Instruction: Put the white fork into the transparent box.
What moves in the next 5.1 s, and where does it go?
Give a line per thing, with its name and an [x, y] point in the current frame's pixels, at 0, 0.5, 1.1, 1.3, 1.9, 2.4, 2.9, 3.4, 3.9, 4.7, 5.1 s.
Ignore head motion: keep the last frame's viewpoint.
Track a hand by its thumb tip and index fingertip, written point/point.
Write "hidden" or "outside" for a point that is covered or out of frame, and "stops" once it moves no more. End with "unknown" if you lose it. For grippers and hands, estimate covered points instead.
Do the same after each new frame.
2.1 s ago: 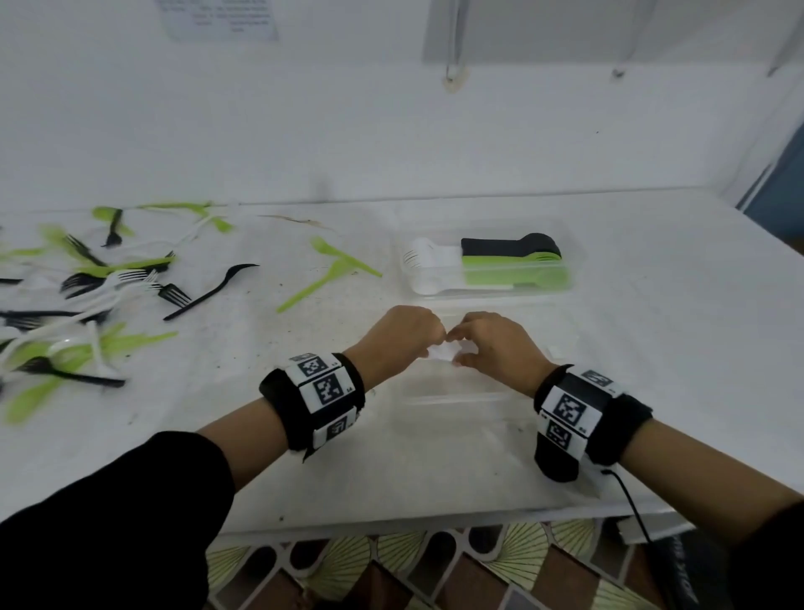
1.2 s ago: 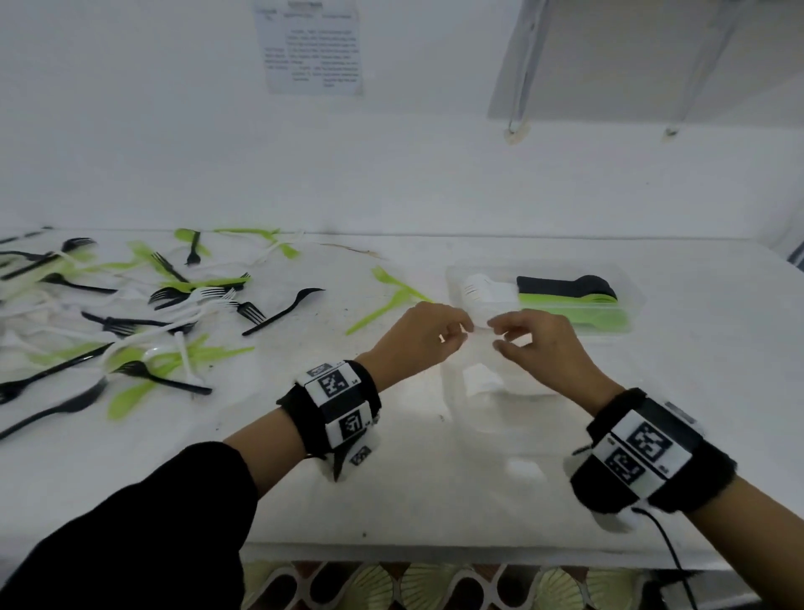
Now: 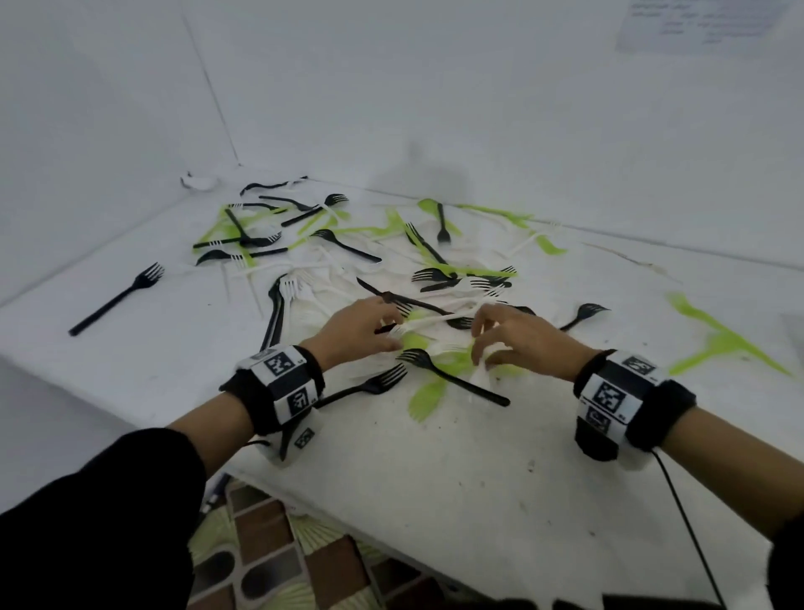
bunch of white plastic forks: hidden [385, 282] [306, 197] [282, 257] [275, 249] [243, 236] [267, 207] [254, 223] [283, 267] [308, 293] [323, 240]
left hand: [402, 342]/[399, 323] [396, 281]/[391, 281] [314, 196]/[309, 198] [303, 270]/[282, 266] [287, 252]/[281, 253] [261, 221]/[272, 227] [291, 204]/[279, 214] [275, 194]/[276, 204] [296, 280]/[277, 279] [317, 318]/[316, 307] [353, 243]/[342, 244]
right hand: [479, 365]/[471, 362] [524, 273]/[513, 271] [390, 308]/[392, 302] [392, 296]/[393, 290] [316, 285]/[328, 277] [342, 271]/[347, 284] [345, 227]/[341, 237] [323, 272]/[337, 270] [314, 300]/[335, 286] [391, 273]/[406, 291] [400, 345]/[424, 345]

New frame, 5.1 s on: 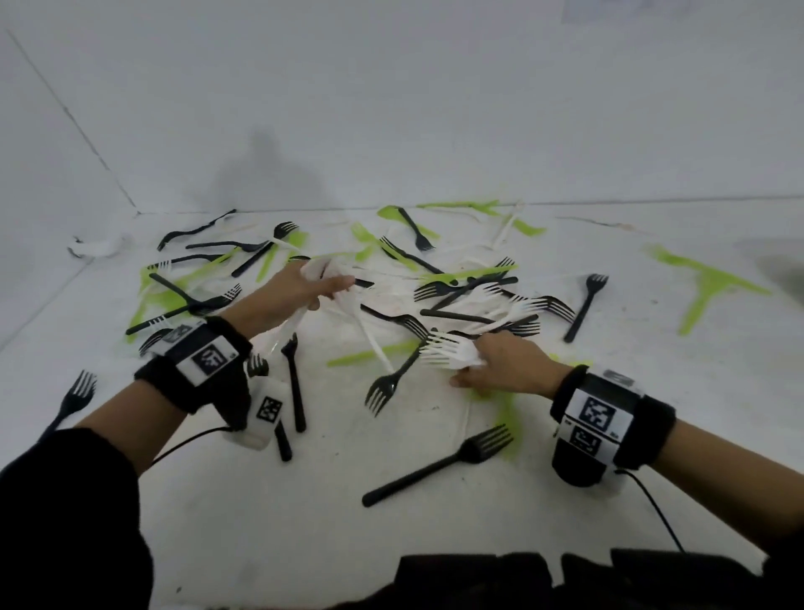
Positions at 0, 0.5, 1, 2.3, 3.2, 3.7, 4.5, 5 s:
bunch of white plastic forks: [320, 287] [397, 255] [426, 258] [425, 256] [432, 278] [438, 279] [421, 287] [406, 289]
left hand: [359, 280]/[344, 285] [436, 244]/[424, 242] [454, 269]/[447, 261] [452, 205]/[465, 211] [456, 240]/[460, 238] [450, 213]/[470, 238] [439, 216]/[444, 260] [449, 269]/[440, 272]
right hand: [447, 379]/[468, 370] [447, 391]/[463, 367] [465, 367]/[474, 349] [501, 286]/[523, 287] [503, 199]/[524, 210] [451, 232]/[471, 236] [440, 228]/[459, 233] [441, 225]/[449, 238]

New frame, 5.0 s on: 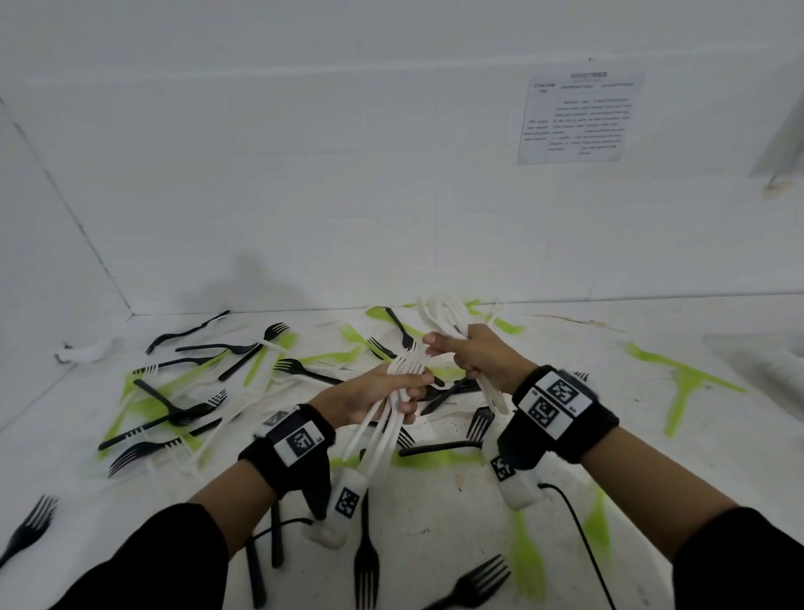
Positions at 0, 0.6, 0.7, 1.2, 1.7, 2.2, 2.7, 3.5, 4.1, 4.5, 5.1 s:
bunch of white plastic forks: [392, 400] [393, 391] [394, 387] [409, 388] [422, 391] [411, 392] [418, 395] [418, 398] [408, 389] [408, 386] [399, 386]
left hand: [434, 378]/[425, 382] [417, 339]/[407, 349] [418, 328]/[407, 342] [405, 319]/[419, 339] [421, 332]/[432, 335] [421, 329]/[416, 341] [411, 337]/[410, 349] [415, 336]/[411, 338] [405, 330]/[402, 344] [404, 318]/[396, 341] [406, 325]/[397, 335]
right hand: [423, 336]/[431, 348] [514, 239]/[517, 250] [491, 266]/[498, 276] [421, 329]/[432, 349] [424, 353]/[409, 362] [436, 343]/[441, 373] [444, 333]/[448, 339] [415, 366]/[414, 380] [403, 384]/[398, 387] [415, 365]/[391, 388] [404, 382]/[385, 391]

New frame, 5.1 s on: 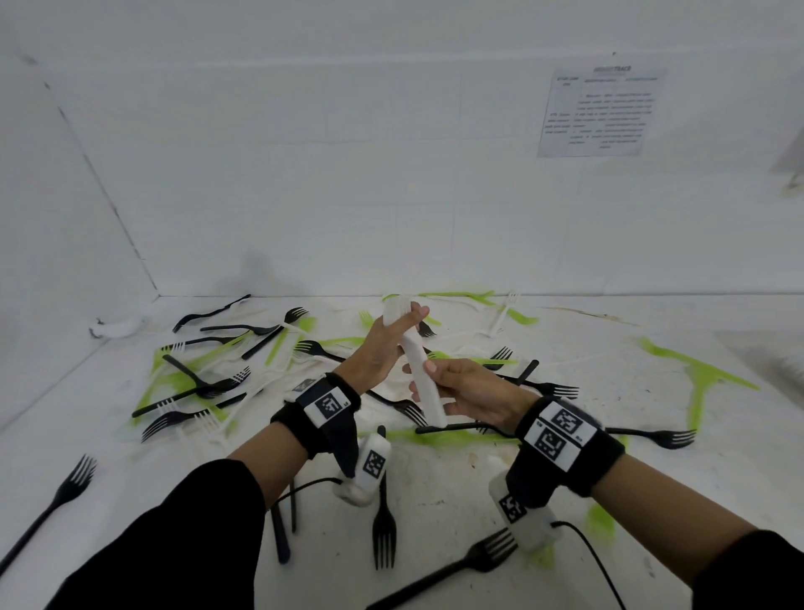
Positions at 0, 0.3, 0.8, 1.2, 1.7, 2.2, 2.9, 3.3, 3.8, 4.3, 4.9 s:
bunch of white plastic forks: [418, 365] [421, 339] [515, 355] [718, 415] outside outside outside outside outside outside outside
left hand: [426, 307]/[417, 317] [422, 319]/[417, 316] [494, 352]/[495, 336] [679, 397]/[675, 377] outside outside outside outside outside outside outside
right hand: [423, 361]/[404, 370] [441, 354]/[443, 370] [538, 370]/[541, 358] [741, 437]/[740, 419] outside outside outside outside outside outside outside

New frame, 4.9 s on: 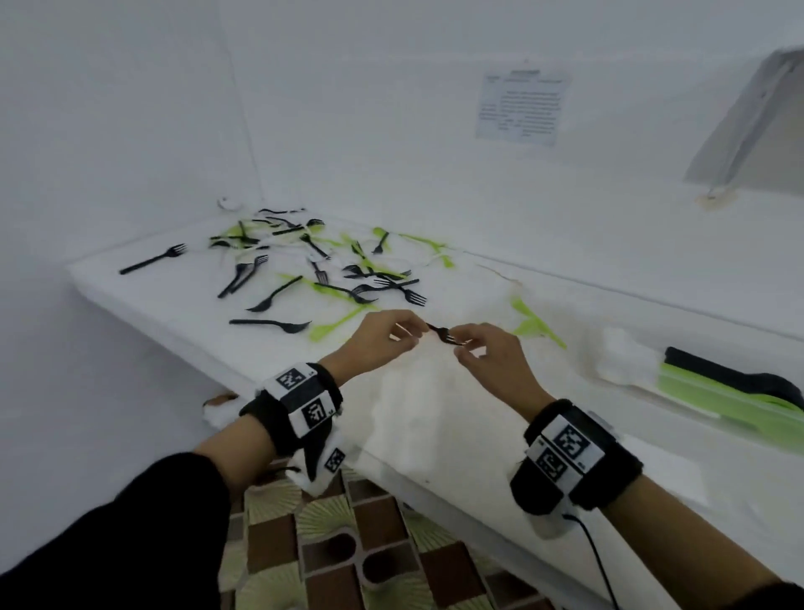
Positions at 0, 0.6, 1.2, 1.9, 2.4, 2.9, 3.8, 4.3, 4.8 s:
bunch of white plastic forks: hidden hidden hidden [332, 260] [309, 218] [280, 206] [308, 245] [297, 239] [269, 198]
left hand: [412, 338]/[424, 332] [292, 288]/[300, 284] [327, 243]/[333, 243] [330, 264]/[339, 258] [316, 227]/[318, 220] [295, 187]/[296, 194] [309, 248]/[312, 242] [294, 246]/[299, 239] [282, 179]/[284, 180]
right hand: [457, 352]/[449, 336] [322, 288]/[318, 277] [375, 272]/[375, 269] [374, 235]/[373, 238] [339, 232]/[339, 236] [320, 252]/[337, 252] [312, 212]/[319, 215] [302, 237]/[309, 222] [306, 260]/[316, 258]

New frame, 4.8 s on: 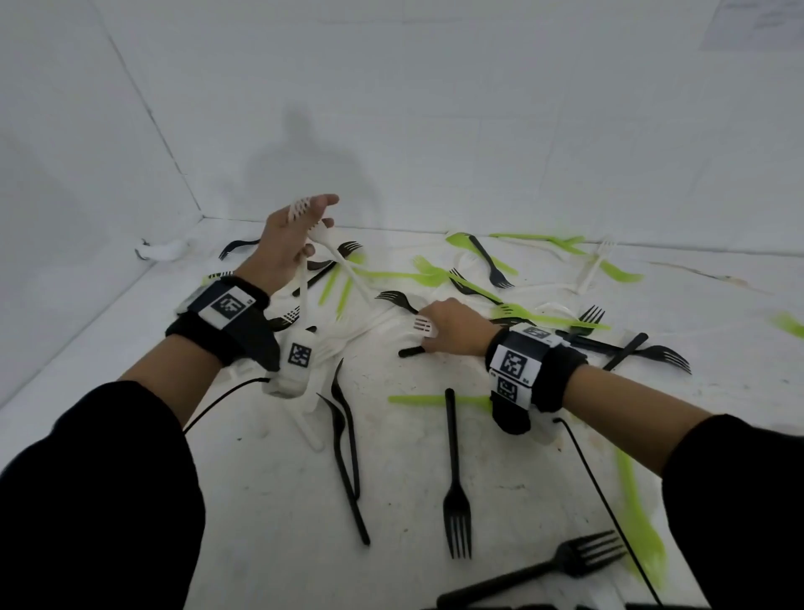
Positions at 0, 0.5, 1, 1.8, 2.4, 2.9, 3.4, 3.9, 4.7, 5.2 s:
bunch of white plastic forks: [308, 245] [325, 268] [321, 307] [260, 326] [258, 321] [234, 324] [432, 273] [545, 289] [562, 303] [561, 310]
left hand: [322, 198]/[333, 201] [343, 274]/[334, 280] [327, 302]/[314, 308] [266, 350]/[255, 349] [275, 319]/[263, 329] [243, 256]/[263, 278] [426, 187]/[443, 223] [541, 223]/[549, 220] [603, 236]/[585, 270] [561, 252]/[582, 253]
right hand: [417, 344]/[422, 329] [403, 234]/[426, 247] [371, 294]/[373, 277] [340, 317]/[338, 302] [383, 293]/[398, 280] [355, 339]/[358, 323] [447, 232]/[461, 259] [552, 276]/[552, 286] [563, 281]/[557, 296] [565, 308]/[571, 286]

